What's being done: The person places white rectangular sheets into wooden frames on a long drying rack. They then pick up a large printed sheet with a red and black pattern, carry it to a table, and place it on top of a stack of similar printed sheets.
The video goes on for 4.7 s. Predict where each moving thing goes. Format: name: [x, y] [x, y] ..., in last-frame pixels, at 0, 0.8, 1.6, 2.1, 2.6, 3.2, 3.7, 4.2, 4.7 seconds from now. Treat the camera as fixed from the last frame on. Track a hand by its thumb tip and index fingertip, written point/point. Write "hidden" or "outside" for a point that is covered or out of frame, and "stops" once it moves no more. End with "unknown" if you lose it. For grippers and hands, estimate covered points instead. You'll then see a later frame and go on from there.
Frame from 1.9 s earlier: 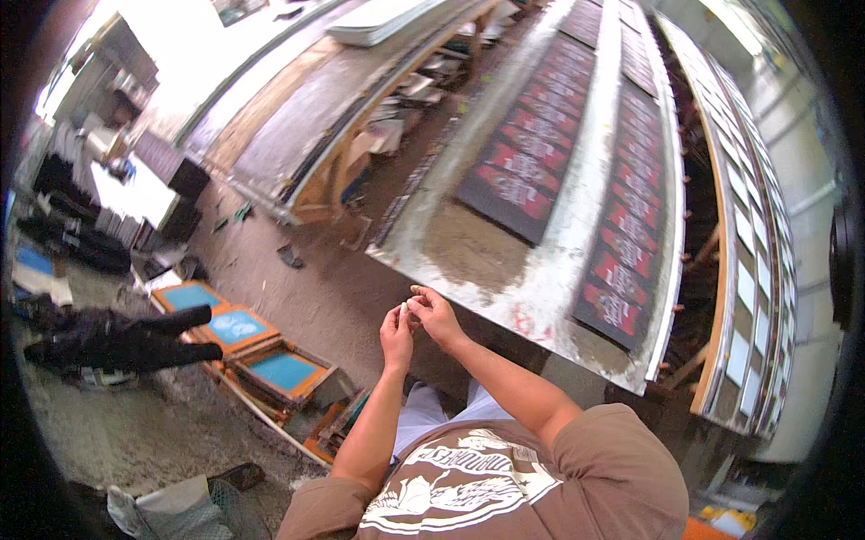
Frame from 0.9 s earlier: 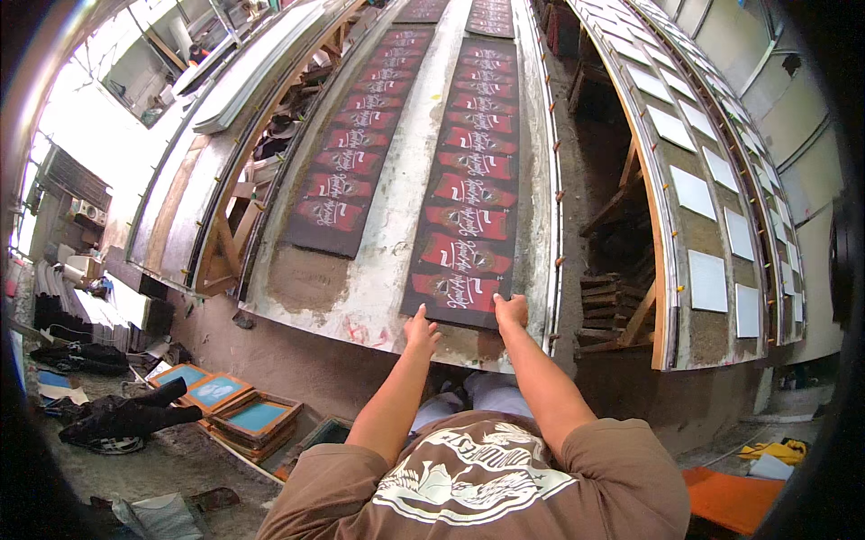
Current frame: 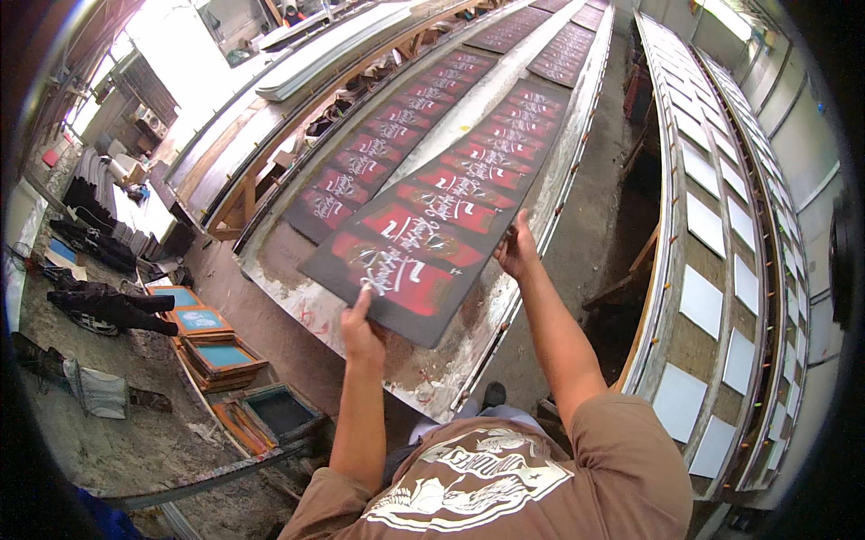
long black sheet with red print: [469, 180] [450, 191] [462, 168] [477, 166] [480, 160] [480, 160] [480, 160] [480, 160] hidden
long black sheet with red print: [392, 131] [392, 131] [392, 131] [392, 131] [392, 131] [401, 141] [382, 119] [453, 166] [470, 191]
left hand: [360, 284]/[370, 277] [414, 262]/[411, 261] [399, 309]/[400, 294] [427, 301]/[431, 298] [415, 239]/[417, 244] [375, 190]/[386, 196] [355, 158]/[361, 160] [442, 231]/[442, 232] [462, 254]/[464, 256]
right hand: [524, 209]/[494, 215] [465, 240]/[466, 237] [524, 134]/[521, 133] [521, 150]/[523, 154] [457, 129]/[454, 136] [442, 120]/[442, 128] [446, 73]/[438, 80] [518, 116]/[513, 117] [531, 135]/[528, 141]

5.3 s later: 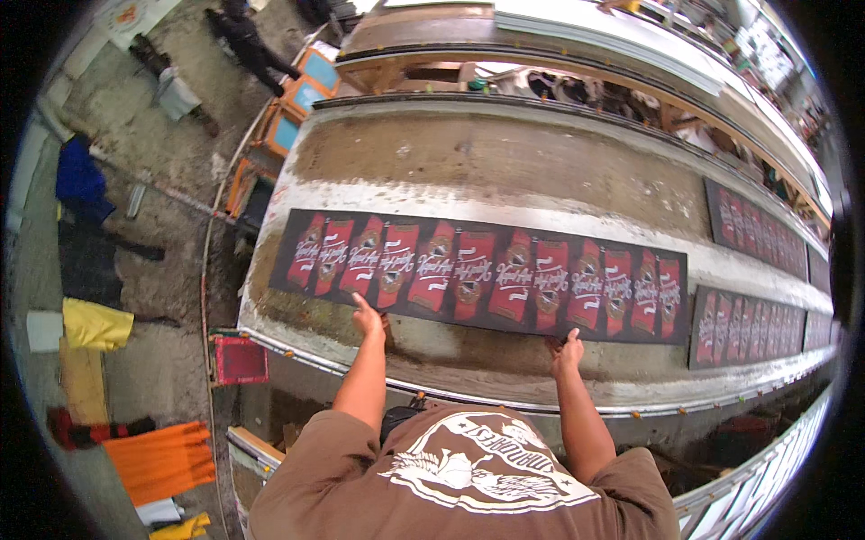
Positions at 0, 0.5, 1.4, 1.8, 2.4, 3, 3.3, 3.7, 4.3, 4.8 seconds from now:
long black sheet with red print: [476, 275] [507, 276] [495, 235] [501, 235] [514, 218] stops
long black sheet with red print: [750, 329] [750, 329] [750, 329] [750, 329] [750, 329] [750, 329] [750, 329] [751, 332] [771, 337] [776, 330]
left hand: [355, 293]/[373, 308] [347, 293]/[368, 303] [353, 246]/[358, 270] [358, 248]/[375, 262] [413, 295]/[412, 295] [520, 311]/[524, 315] [608, 318]/[606, 321] [667, 343]/[659, 345] [708, 344]/[704, 344] [734, 335]/[731, 330]
right hand: [574, 328]/[565, 331] [592, 322]/[580, 327] [589, 282]/[585, 284] [585, 291]/[583, 301] [574, 312]/[579, 308] [612, 317]/[613, 314] [657, 333]/[659, 331] [703, 352]/[701, 362] [726, 354]/[717, 351] [760, 345]/[757, 340]

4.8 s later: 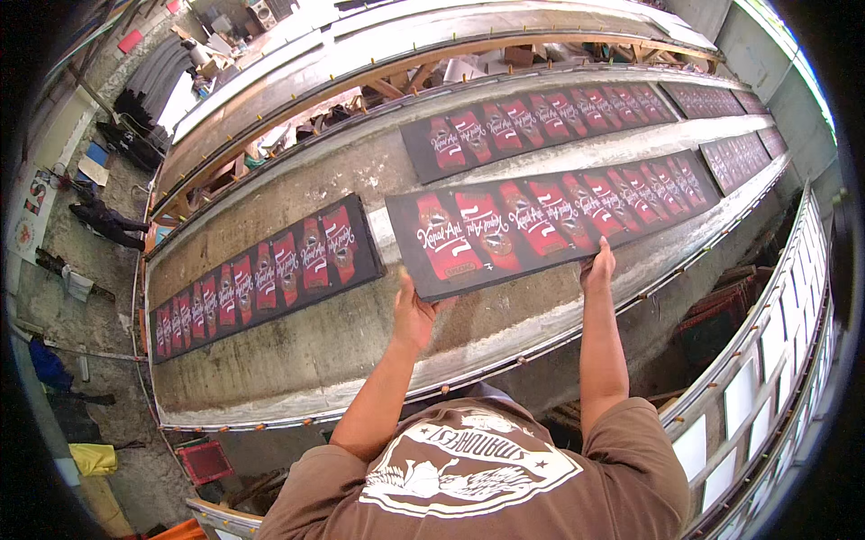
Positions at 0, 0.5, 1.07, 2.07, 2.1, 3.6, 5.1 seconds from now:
long black sheet with red print: [561, 216] [505, 207] [405, 284] [283, 292] [286, 293] [276, 282] [280, 283]
left hand: [410, 280]/[434, 271] [464, 254]/[464, 244] [282, 352]/[293, 340] [227, 341]/[234, 340] [231, 344]/[237, 344] [212, 338]/[216, 349] [215, 339]/[219, 347]
right hand: [602, 239]/[596, 235] [550, 239]/[538, 235] [574, 262]/[561, 259] [363, 285]/[355, 291] [364, 287]/[357, 292] [326, 295]/[350, 293] [334, 298]/[344, 303]

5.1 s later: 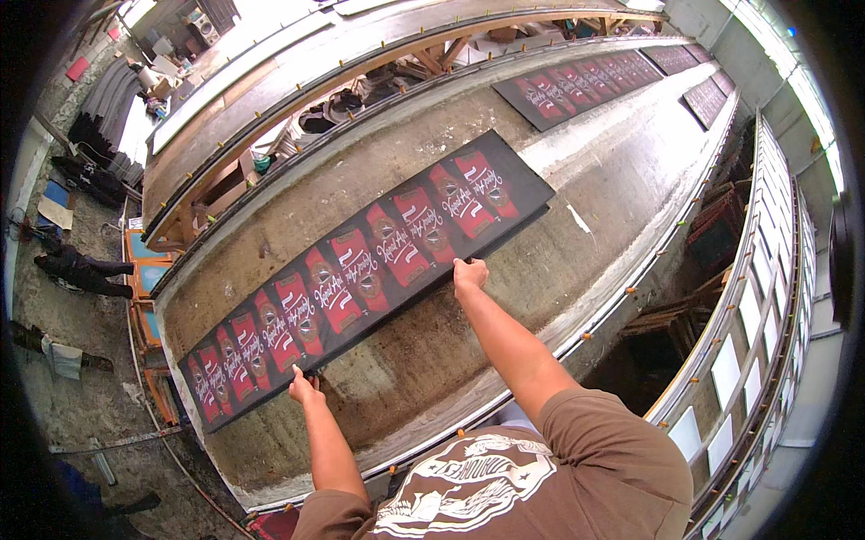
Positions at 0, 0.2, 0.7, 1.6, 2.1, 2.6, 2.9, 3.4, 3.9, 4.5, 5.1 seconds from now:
long black sheet with red print: [324, 268] [324, 268] [324, 268] [324, 268] [324, 268] [324, 268] [324, 268] [307, 289] [301, 291] [283, 299] [281, 354]
long black sheet with red print: [358, 271] [358, 271] [361, 271] [396, 327] [416, 341] [424, 354] [409, 373] stops
left hand: [292, 364]/[301, 374] [291, 365]/[301, 373] [293, 371]/[303, 379] [336, 408]/[343, 413] [373, 421]/[378, 426] [371, 435]/[385, 445] [332, 394]/[349, 400] [293, 337]/[310, 344] [293, 332]/[315, 341] [260, 358]/[278, 350] [250, 390]/[259, 381]
right hand: [459, 260]/[469, 263] [457, 263]/[465, 266] [453, 261]/[462, 264] [523, 301]/[531, 304] [544, 307]/[551, 312] [547, 319]/[556, 324] [514, 318]/[521, 324] [394, 277]/[403, 283] [390, 276]/[401, 283] [424, 236]/[428, 237] [453, 282]/[454, 280]

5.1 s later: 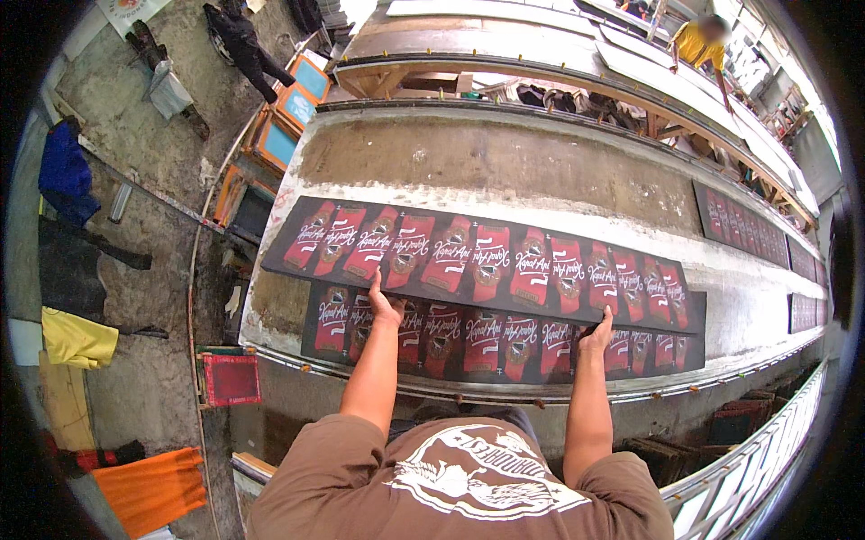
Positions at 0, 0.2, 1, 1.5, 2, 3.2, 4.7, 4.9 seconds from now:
long black sheet with red print: [480, 263] [477, 270] [353, 258] [297, 251] [331, 266] [308, 250] [229, 217] [221, 174]
left hand: [378, 267]/[388, 264] [379, 275]/[386, 273] [279, 279]/[282, 266] [239, 272]/[245, 262] [275, 267]/[278, 267] [281, 271]/[288, 252] [230, 219]/[240, 210] [228, 187]/[238, 176]
right hand: [608, 304]/[606, 304] [599, 312]/[594, 312] [550, 317]/[545, 316] [495, 309]/[489, 308] [460, 324]/[479, 334] [389, 305]/[389, 283] [298, 292]/[304, 274] [270, 255]/[277, 234]

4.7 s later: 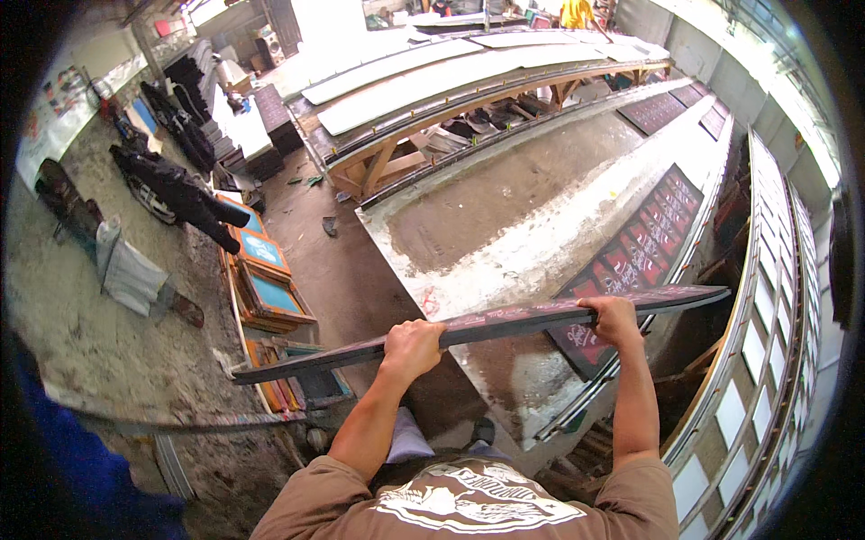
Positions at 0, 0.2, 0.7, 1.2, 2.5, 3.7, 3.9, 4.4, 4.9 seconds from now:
long black sheet with red print: [493, 320] [454, 287] [401, 215] [359, 137] [271, 77] [269, 58] [268, 61] [275, 61] [281, 57]
left hand: [436, 349]/[439, 332] [401, 319]/[410, 295] [345, 239]/[358, 218] [315, 160]/[324, 145] [253, 97]/[257, 87] [244, 84]/[248, 74] [246, 85]/[249, 76] [256, 81]/[258, 74] [269, 73]/[268, 70]
right hand: [592, 318]/[582, 303] [566, 307]/[563, 283] [517, 244]/[510, 232] [451, 150]/[446, 136] [311, 58]/[311, 53] [287, 50]/[285, 48] [287, 51]/[285, 50] [294, 51]/[292, 50] [296, 49]/[293, 50]

